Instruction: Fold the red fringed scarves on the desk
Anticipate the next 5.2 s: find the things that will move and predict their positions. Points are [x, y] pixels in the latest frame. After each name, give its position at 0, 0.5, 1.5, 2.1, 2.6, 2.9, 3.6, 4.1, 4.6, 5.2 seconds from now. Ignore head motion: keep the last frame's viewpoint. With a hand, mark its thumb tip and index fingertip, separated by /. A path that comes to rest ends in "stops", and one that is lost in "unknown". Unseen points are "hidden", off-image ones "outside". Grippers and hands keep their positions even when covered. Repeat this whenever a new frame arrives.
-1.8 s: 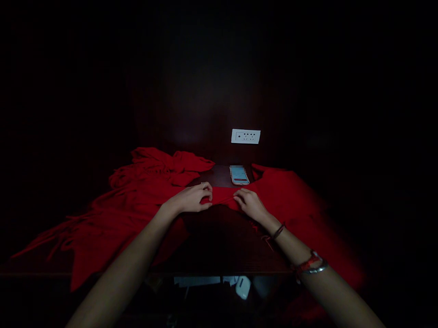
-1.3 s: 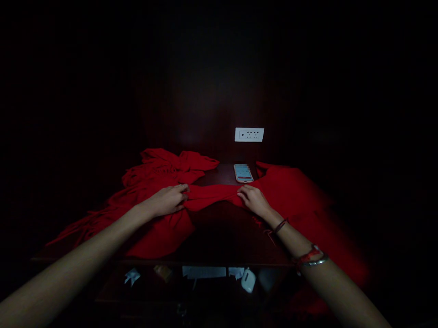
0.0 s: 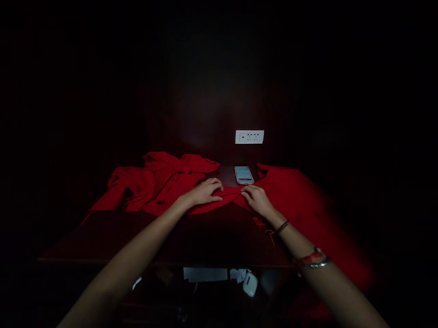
red fringed scarf: [177, 194] [180, 195] [172, 193] [181, 199] [172, 194] [170, 193] [167, 193] [164, 190] [176, 203] [177, 206]
left hand: [222, 200]/[223, 193] [222, 204]/[218, 205] [215, 200]/[214, 201] [228, 202]/[226, 203] [207, 199]/[209, 198] [211, 194]/[210, 195] [203, 205]/[205, 200] [199, 202]/[197, 199] [193, 192]/[189, 193] [192, 192]/[191, 192]
right hand: [242, 192]/[240, 193] [241, 194]/[239, 195] [239, 198]/[236, 199] [237, 203]/[234, 201] [237, 200]/[237, 202] [238, 199]/[237, 200] [215, 201]/[215, 202] [219, 198]/[219, 199] [220, 198]/[222, 199] [222, 194]/[224, 196]

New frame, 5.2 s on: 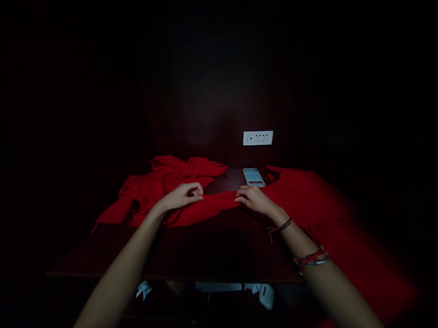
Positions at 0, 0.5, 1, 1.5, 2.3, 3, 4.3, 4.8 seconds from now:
red fringed scarf: [188, 213] [188, 216] [193, 211] [188, 199] [200, 214] [207, 208] [218, 218] [208, 207]
left hand: [204, 199]/[202, 198] [201, 206]/[201, 206] [186, 211]/[185, 210] [173, 182]/[172, 182] [228, 198]/[232, 189] [201, 217]/[205, 199] [214, 217]/[216, 198] [219, 219]/[225, 203]
right hand: [235, 199]/[236, 201] [233, 201]/[234, 202] [230, 206]/[231, 207] [247, 181]/[246, 182] [239, 190]/[238, 191] [242, 187]/[241, 188] [241, 210]/[242, 197] [245, 206]/[243, 197]

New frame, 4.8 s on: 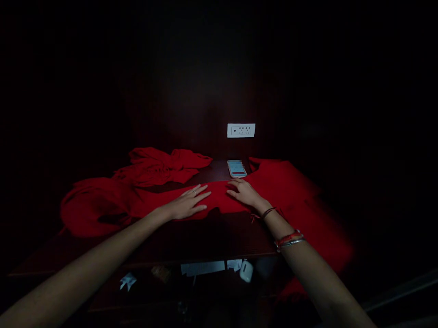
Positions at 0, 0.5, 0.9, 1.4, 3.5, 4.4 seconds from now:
red fringed scarf: [192, 197] [188, 203] [191, 203] [179, 198] [181, 193] [180, 181]
left hand: [203, 207]/[208, 192] [166, 209]/[179, 208] [182, 224]/[190, 205] [181, 206]/[191, 199] [153, 185]/[153, 191] unknown
right hand: [227, 194]/[226, 186] [218, 222]/[215, 207] [216, 208]/[212, 208] [222, 197]/[219, 197] [235, 168]/[232, 169] [234, 179]/[232, 180]

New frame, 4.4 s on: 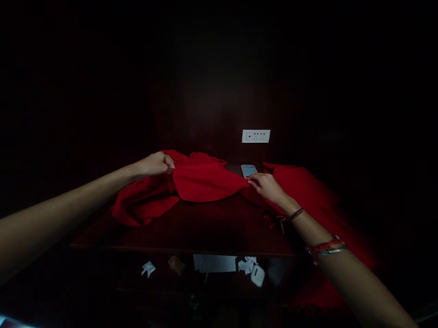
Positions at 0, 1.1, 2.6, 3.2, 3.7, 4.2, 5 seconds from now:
red fringed scarf: [198, 180] [186, 206] [205, 192] [216, 186] [210, 188] [209, 188] [208, 175]
right hand: [248, 182]/[246, 183] [251, 191]/[248, 192] [247, 171]/[245, 174] [252, 157]/[249, 159] [252, 157]/[248, 160] [254, 157]/[250, 160] [258, 161]/[255, 164]

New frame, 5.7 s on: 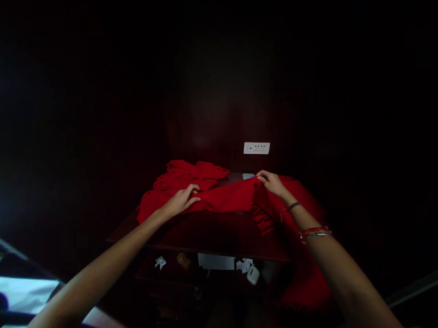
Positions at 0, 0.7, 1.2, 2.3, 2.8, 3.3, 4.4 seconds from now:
left hand: [199, 199]/[199, 190] [188, 199]/[192, 197] [197, 183]/[189, 172] [195, 200]/[196, 199] [196, 198]/[198, 199] [190, 185]/[188, 184] [169, 195]/[178, 195]
right hand: [258, 178]/[256, 179] [256, 177]/[254, 179] [254, 175]/[251, 177] [262, 185]/[260, 187] [264, 186]/[263, 188] [267, 185]/[266, 187] [278, 179]/[276, 180]

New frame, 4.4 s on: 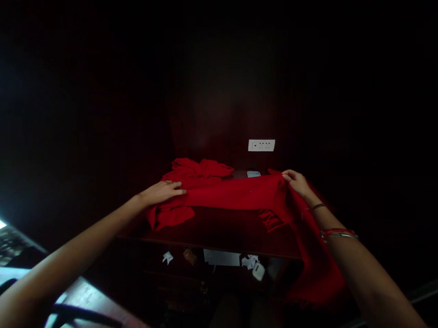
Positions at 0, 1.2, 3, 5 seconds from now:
red fringed scarf: [219, 193] [211, 197] [218, 201] [205, 210]
left hand: [175, 192]/[183, 192] [152, 178]/[154, 175] [186, 194]/[187, 194] unknown
right hand: [283, 176]/[281, 176] [275, 184]/[274, 186] [275, 183]/[274, 185] [250, 212]/[248, 209]

